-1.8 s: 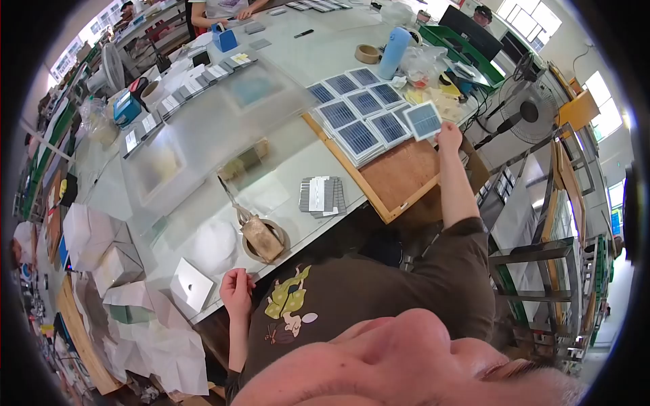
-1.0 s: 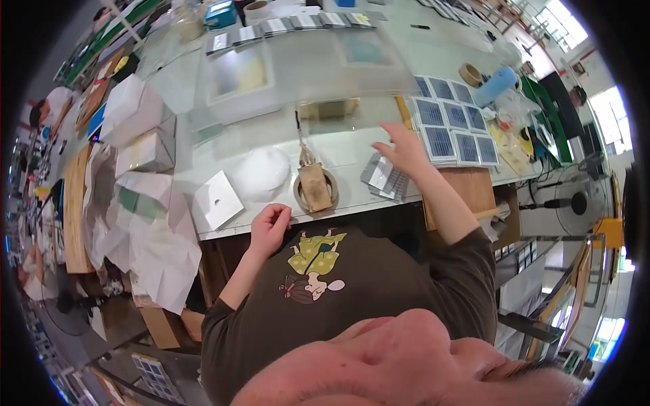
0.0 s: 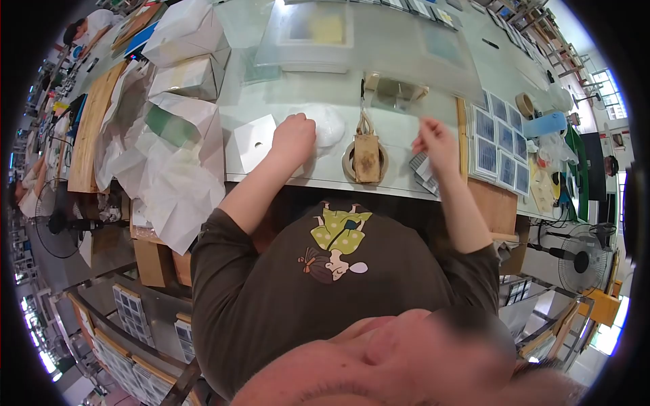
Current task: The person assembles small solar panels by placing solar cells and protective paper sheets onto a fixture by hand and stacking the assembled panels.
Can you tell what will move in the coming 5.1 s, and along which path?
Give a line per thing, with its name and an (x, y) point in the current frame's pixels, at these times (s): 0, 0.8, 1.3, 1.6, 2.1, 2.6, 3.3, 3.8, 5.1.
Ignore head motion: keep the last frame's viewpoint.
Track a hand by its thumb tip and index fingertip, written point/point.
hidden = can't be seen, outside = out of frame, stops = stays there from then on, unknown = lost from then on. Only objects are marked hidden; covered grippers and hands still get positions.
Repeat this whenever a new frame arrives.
clear square glass pane: (398, 137) (366, 153) stops
translucent film sheet: (319, 124) (363, 151) (366, 158) stops
solar cell with blue front and grey striped back: (424, 168) (424, 168) (424, 168) (424, 168) (424, 168) (426, 166) (426, 164) (426, 166) (405, 154)
left hand: (309, 132)/(306, 134) (346, 143)/(353, 144) (356, 155)/(340, 159) (356, 154)/(338, 159) (359, 157)/(341, 159) (352, 184)/(353, 178) (347, 179)/(349, 173) (346, 179)/(348, 173) (343, 180)/(344, 175)
right hand: (422, 126)/(418, 122) (378, 149)/(372, 138) (383, 158)/(392, 141) (381, 157)/(391, 142) (391, 158)/(402, 143) (425, 174)/(440, 154) (421, 179)/(438, 151) (426, 180)/(440, 155) (415, 144)/(413, 137)

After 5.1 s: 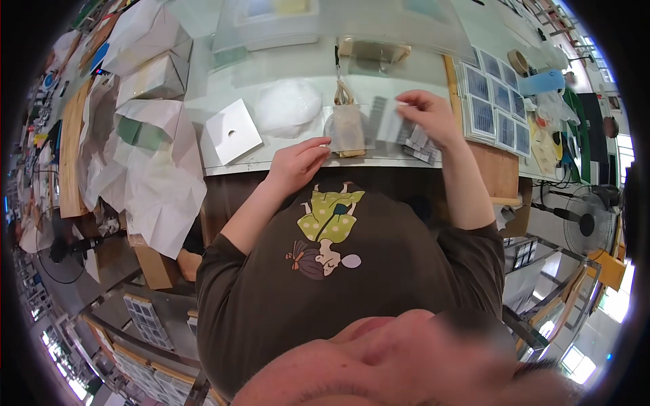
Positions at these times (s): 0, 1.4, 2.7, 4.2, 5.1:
solar cell with blue front and grey striped back: (391, 121) (349, 127) (349, 127) hidden hidden
white square backsheet with hole: (233, 131) (233, 131) (229, 131) (349, 125) (354, 130)
left hand: (324, 158)/(325, 153) (322, 157)/(331, 149) (252, 155)/(242, 146) (336, 137)/(320, 144) (329, 131)/(339, 124)
right hand: (400, 110)/(398, 101) (380, 103)/(377, 94) (389, 111)/(383, 103) (368, 137)/(372, 124) (383, 144)/(378, 134)

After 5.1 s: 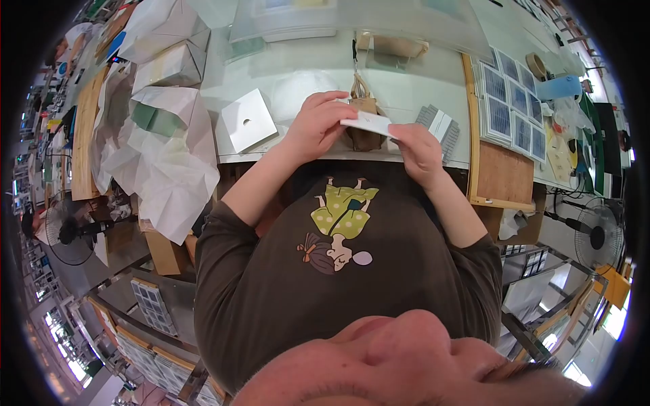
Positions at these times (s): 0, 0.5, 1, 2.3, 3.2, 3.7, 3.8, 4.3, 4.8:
solar cell with blue front and grey striped back: hidden (361, 128) (359, 129) (418, 134) (516, 65) (511, 67) stops
clear square glass pane: hidden hidden hidden hidden hidden hidden hidden (391, 50) (423, 28)
left hand: (344, 123)/(354, 116) (338, 105)/(321, 94) (339, 140)/(341, 149) (331, 123)/(324, 123) (308, 105)/(305, 104) (306, 105)/(303, 108) stops
right hand: (397, 138)/(393, 127) (391, 144)/(397, 128) (389, 135)/(391, 123) (448, 147)/(445, 142) (534, 76)/(530, 75) (524, 76)/(523, 75) (495, 72)/(496, 68) (406, 61)/(415, 41) (448, 32)/(443, 28)

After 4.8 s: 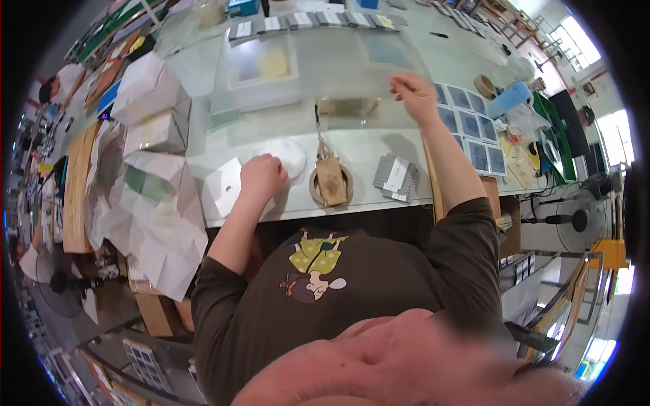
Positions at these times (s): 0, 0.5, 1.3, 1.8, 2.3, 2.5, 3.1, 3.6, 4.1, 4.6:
clear square glass pane: (370, 87) (334, 191) (331, 192) (331, 181) (332, 181) (330, 181) (330, 181) hidden hidden hidden
translucent film sheet: (283, 158) (273, 163) (331, 195) (332, 181) (332, 181) (330, 181) (330, 181) hidden hidden hidden
solar cell with blue front and grey striped back: (396, 176) (396, 176) (396, 176) (396, 176) (396, 176) (394, 174) (391, 162) (333, 183) stops
left hand: (279, 170)/(274, 172) (267, 166)/(267, 165) (320, 188)/(313, 175) (330, 168)/(315, 151) (333, 170)/(319, 153) (323, 193)/(317, 177) (315, 209)/(316, 202) stops
right hand: (392, 86)/(388, 82) (352, 190)/(356, 182) (345, 187)/(351, 170) (351, 179)/(358, 165) (352, 181)/(360, 165) (391, 171)/(405, 152) (399, 160)/(402, 154) (336, 170)/(333, 164) (335, 170)/(333, 164) (354, 167)/(345, 161)

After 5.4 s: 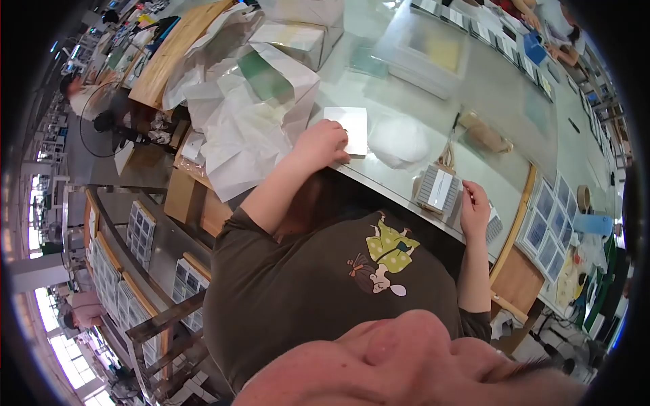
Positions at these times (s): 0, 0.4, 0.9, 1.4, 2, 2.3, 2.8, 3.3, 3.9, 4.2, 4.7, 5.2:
solar cell with blue front and grey striped back: (439, 190) (439, 190) hidden hidden hidden hidden (437, 191) (436, 190) (435, 189) (435, 190) (430, 200) (428, 204)
white square backsheet with hole: (346, 130) (347, 103) (449, 183) (440, 187) (441, 188) (442, 189) hidden hidden hidden hidden hidden hidden
left hand: (346, 157)/(342, 144) (347, 121)/(346, 114) (437, 178)/(432, 177) (430, 191)/(413, 193) (429, 192)/(420, 183) (416, 188)/(429, 186) (441, 174)/(435, 155) (416, 190)/(414, 195) (417, 191)/(414, 195) (418, 191)/(415, 196) (413, 195)/(406, 199) (411, 198)/(404, 202)
right hand: (465, 190)/(465, 183) (467, 194)/(468, 188) (460, 193)/(452, 194) (449, 202)/(458, 193) (452, 210)/(468, 194) (458, 219)/(455, 206) (448, 212)/(459, 202) (455, 207)/(459, 199) (454, 206)/(460, 198) (455, 207)/(460, 198) (458, 206)/(463, 196) (454, 216)/(457, 204)

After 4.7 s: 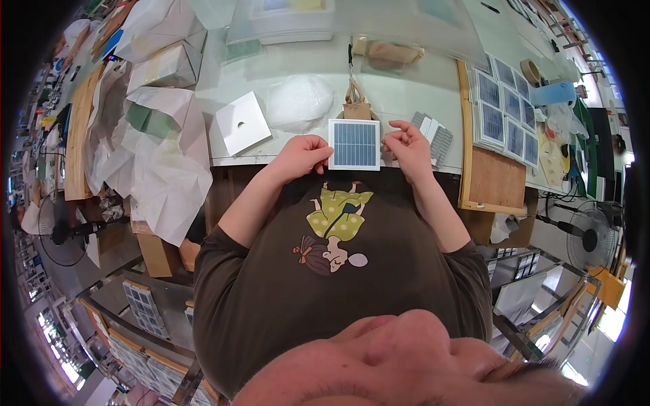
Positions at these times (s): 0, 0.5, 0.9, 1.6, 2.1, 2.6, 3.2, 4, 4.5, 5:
solar cell with blue front and grey striped back: (354, 145) (354, 150) (355, 149) (355, 148) (354, 149) (354, 147) (353, 134) (360, 146) (362, 146) (515, 104)
left hand: (331, 150)/(327, 157) (331, 154)/(326, 161) (331, 154)/(329, 161) (332, 156)/(329, 162) (331, 156)/(329, 162) (331, 154)/(328, 161) (332, 137)/(328, 147) (340, 148)/(335, 160) (340, 148)/(334, 159) (330, 133)/(326, 136)
right hand: (387, 137)/(389, 124) (387, 149)/(386, 135) (382, 175)/(383, 150) (383, 170)/(383, 152) (383, 169)/(382, 154) (385, 161)/(385, 149) (379, 143)/(385, 138) (385, 156)/(384, 155) (390, 155)/(387, 153) (529, 120)/(526, 118)

